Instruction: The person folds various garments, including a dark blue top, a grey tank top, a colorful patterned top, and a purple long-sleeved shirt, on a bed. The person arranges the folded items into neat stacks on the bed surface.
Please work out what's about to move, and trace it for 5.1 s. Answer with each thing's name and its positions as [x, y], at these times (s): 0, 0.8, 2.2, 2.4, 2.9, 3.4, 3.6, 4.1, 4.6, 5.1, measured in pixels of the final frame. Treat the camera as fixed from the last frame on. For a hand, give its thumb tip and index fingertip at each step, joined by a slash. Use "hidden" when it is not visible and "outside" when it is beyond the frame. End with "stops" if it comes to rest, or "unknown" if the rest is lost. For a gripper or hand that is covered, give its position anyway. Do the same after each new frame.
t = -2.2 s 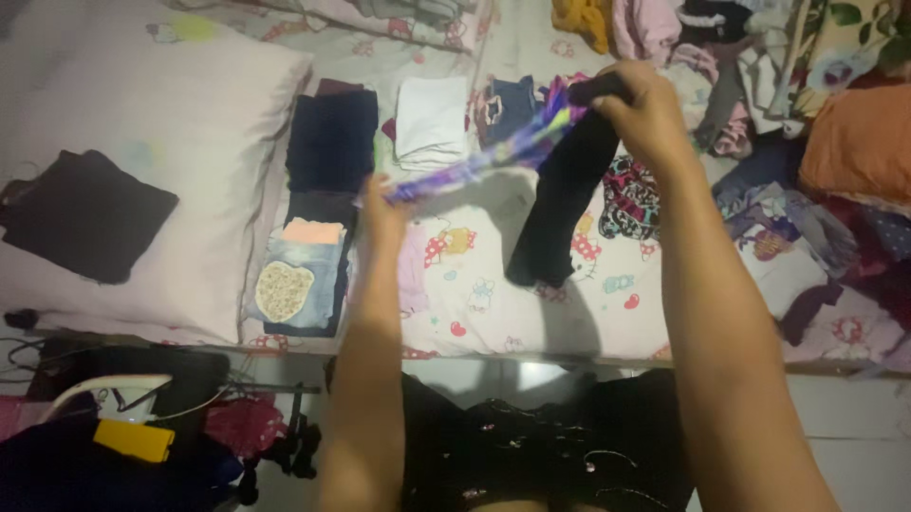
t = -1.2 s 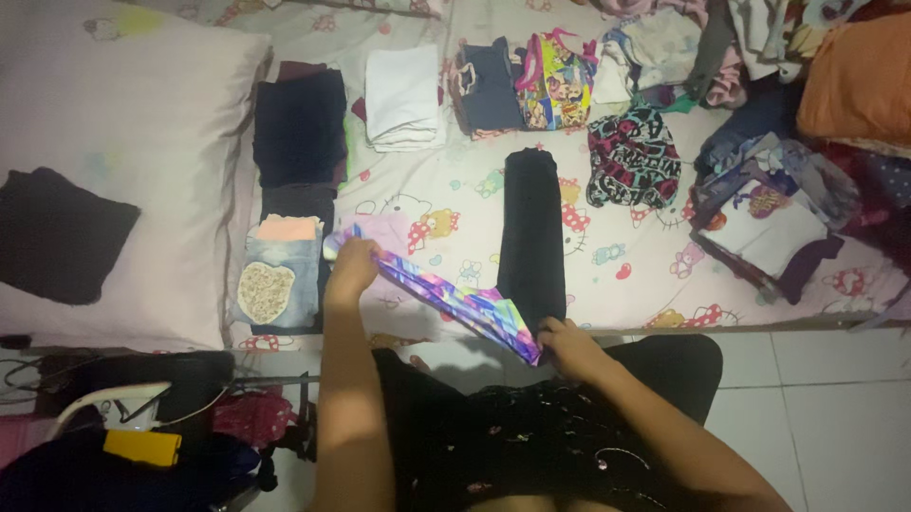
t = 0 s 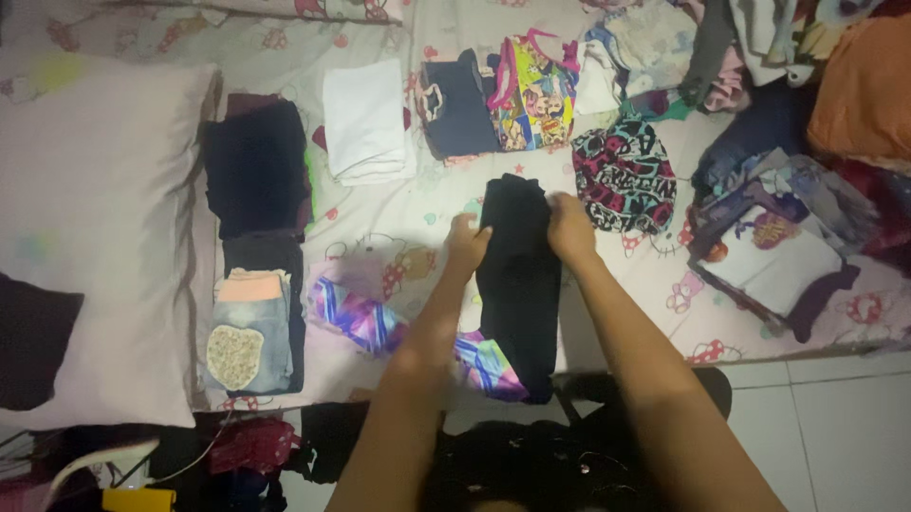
black top with colorful patterned sleeves: [515, 302] [524, 285] [500, 287] [495, 287] [507, 307] [501, 283] [509, 280] [508, 256] [504, 265] [509, 265]
left hand: [488, 229]/[473, 218] [498, 215]/[500, 209] [519, 318]/[501, 315] [512, 319]/[501, 314] [370, 290]/[326, 287] [329, 259]/[323, 265] [360, 208]/[353, 204] [481, 224]/[487, 186] [490, 323]/[504, 288] [503, 328]/[511, 303]
right hand: [557, 213]/[554, 196] [577, 169]/[570, 156] [495, 209]/[497, 206] [480, 219]/[490, 209] [504, 249]/[503, 235] [479, 360]/[473, 345] [505, 347]/[497, 334] [535, 321]/[540, 307] [557, 347]/[527, 321] [541, 315]/[539, 305]

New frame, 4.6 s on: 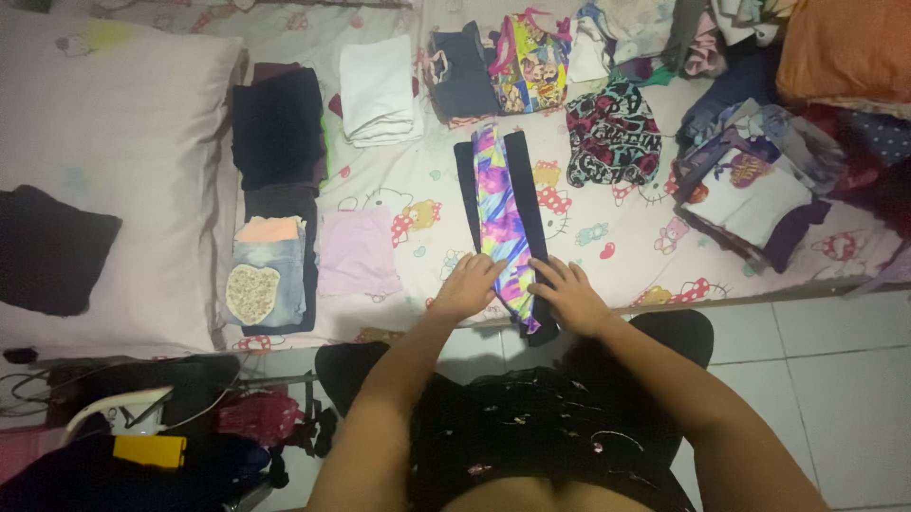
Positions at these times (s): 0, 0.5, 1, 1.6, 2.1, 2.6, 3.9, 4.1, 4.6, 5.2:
black top with colorful patterned sleeves: [504, 230] [509, 230] [508, 218] [517, 204] [532, 23] [533, 63] [535, 53] stops
white and purple long-sleeved printed shirt: [750, 201] [750, 201] [750, 201] [750, 201] [750, 201] [750, 201] [504, 225] [498, 220] [445, 230] [446, 231]
small plain purple garment: hidden hidden hidden hidden hidden hidden [550, 204] [544, 203] [522, 212] [596, 205]
left hand: [493, 292]/[505, 260] [505, 294]/[512, 274] [485, 233]/[471, 225] [501, 218]/[502, 194] [509, 67]/[491, 36] [501, 122]/[500, 108] [466, 241]/[474, 241] [465, 237]/[471, 249] [414, 233]/[407, 226] [468, 242]/[464, 231]
right hand: [556, 311]/[527, 286] [540, 286]/[537, 279] [529, 220]/[542, 210] [534, 221]/[530, 197] [547, 56]/[551, 22] [547, 127]/[568, 93] [486, 258]/[474, 233] [491, 265]/[471, 242] [568, 232]/[574, 212] [633, 214]/[639, 205]

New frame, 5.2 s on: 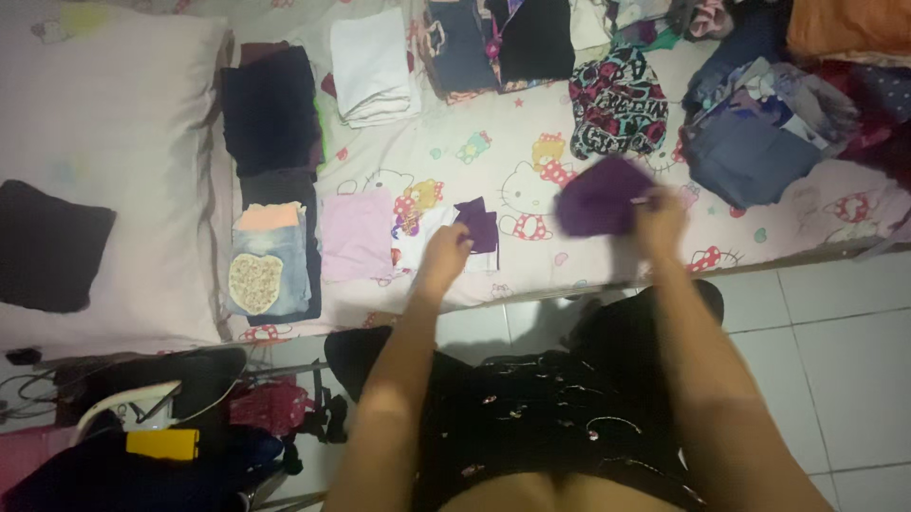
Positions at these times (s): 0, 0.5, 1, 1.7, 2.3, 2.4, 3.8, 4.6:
white and purple long-sleeved printed shirt: [447, 236] [455, 233] [484, 227] [484, 221] [489, 233] [490, 234] [488, 213] [488, 213]
small plain purple garment: [605, 198] [672, 195] stops
left hand: [470, 242]/[467, 231] [426, 219]/[419, 212] [384, 248]/[379, 250] [418, 233]/[413, 229] [412, 283]/[416, 286] [414, 313]/[418, 312] [438, 239]/[428, 234] [430, 233]/[428, 221]
right hand: [644, 205]/[651, 194] [500, 255]/[503, 244] [602, 223]/[611, 211] [578, 230]/[574, 202] [598, 257]/[591, 245] [600, 284]/[593, 272] [586, 222]/[586, 220] [592, 224]/[589, 213]

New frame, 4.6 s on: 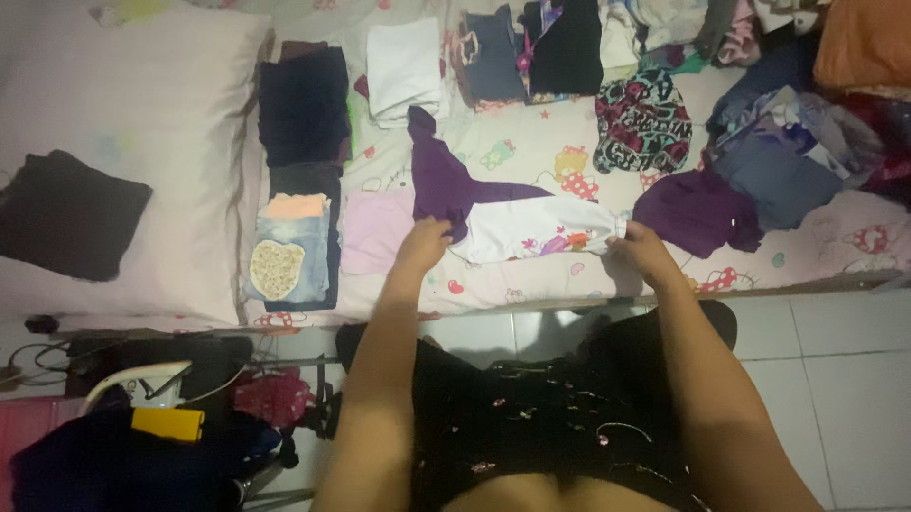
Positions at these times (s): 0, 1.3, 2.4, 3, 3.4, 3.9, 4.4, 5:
white and purple long-sleeved printed shirt: [510, 222] [522, 166] [500, 239] [500, 247] [495, 248] [505, 258] [493, 244] [505, 241]
left hand: [449, 238]/[448, 226] [399, 171]/[388, 155] [415, 285]/[420, 282] [418, 238]/[414, 231] [422, 205]/[412, 198] [431, 172]/[422, 174] [525, 269]/[534, 250] [438, 234]/[434, 227]
right hand: [610, 240]/[607, 230] [665, 138]/[669, 126] [603, 259]/[602, 249] [590, 213]/[588, 206] [576, 214]/[575, 192] [549, 235]/[543, 224] [564, 210]/[551, 217] [601, 231]/[629, 221]

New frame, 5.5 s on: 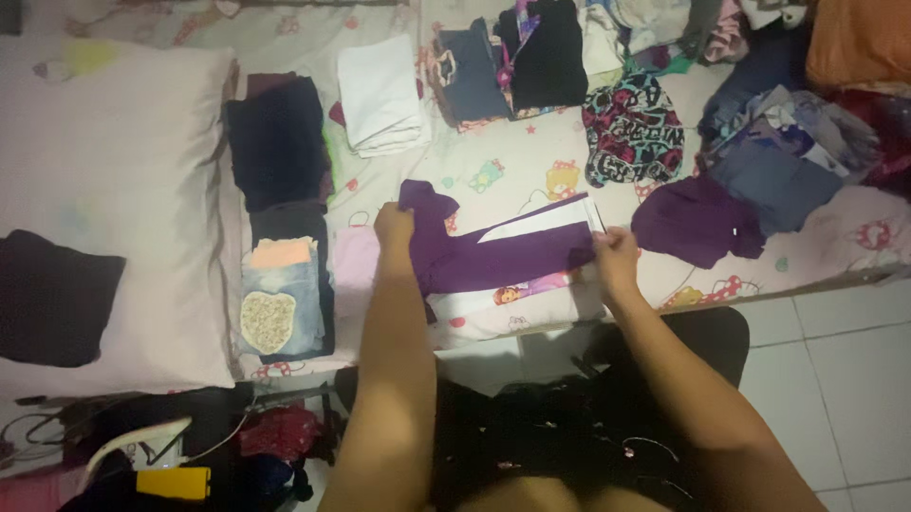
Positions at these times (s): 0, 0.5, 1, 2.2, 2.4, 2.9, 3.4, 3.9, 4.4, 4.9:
white and purple long-sleeved printed shirt: [498, 256] [510, 257] [511, 257] [506, 280] stops
small plain purple garment: [697, 220] [697, 220] [697, 220] [589, 245] [577, 249] [561, 224] [530, 208] [518, 237] [510, 246] [507, 249]
left hand: [412, 204]/[399, 203] [503, 293]/[505, 286] [469, 287]/[469, 271] [573, 234]/[606, 208] [546, 243]/[562, 241] [497, 220]/[517, 197] [539, 199]/[517, 158] [463, 238]/[448, 210] [465, 255]/[439, 233] [455, 262]/[434, 228]
right hand: [596, 236]/[606, 228] [516, 233]/[507, 238] [565, 213]/[560, 212] [620, 228]/[616, 205] [617, 211]/[612, 190] [601, 189]/[612, 175] [564, 220]/[574, 186] [566, 204]/[565, 196] [544, 221]/[558, 219] [551, 218]/[540, 203]

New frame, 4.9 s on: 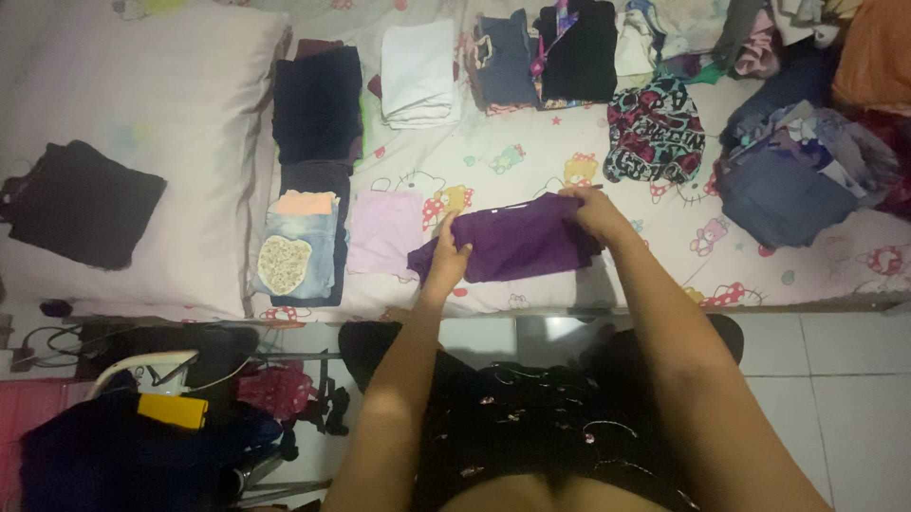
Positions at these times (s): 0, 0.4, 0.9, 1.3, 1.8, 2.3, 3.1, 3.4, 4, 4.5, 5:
white and purple long-sleeved printed shirt: [423, 260] [423, 260] [423, 260] [543, 272] [524, 243] [566, 228] [588, 230] [588, 232] [575, 69] [571, 89] [591, 86]
small plain purple garment: [522, 239] [529, 237] [518, 240] [504, 246] [501, 243] hidden hidden hidden hidden hidden hidden
left hand: [472, 243]/[457, 209] [477, 244]/[467, 212] [469, 254]/[463, 224] [449, 251]/[432, 230] [436, 251]/[427, 247] [549, 216]/[545, 202] [562, 205]/[552, 182] [564, 226]/[564, 226] [550, 86]/[541, 81] [545, 116]/[529, 111] [538, 162]/[527, 145]
right hand: [569, 215]/[559, 200] [577, 202]/[581, 201] [563, 217]/[567, 201] [564, 220]/[570, 195] [496, 263]/[502, 233] [534, 236]/[545, 206] [584, 254]/[586, 260] [604, 239]/[610, 227] [602, 77]/[609, 67] [592, 105]/[599, 110] [709, 178]/[730, 162]

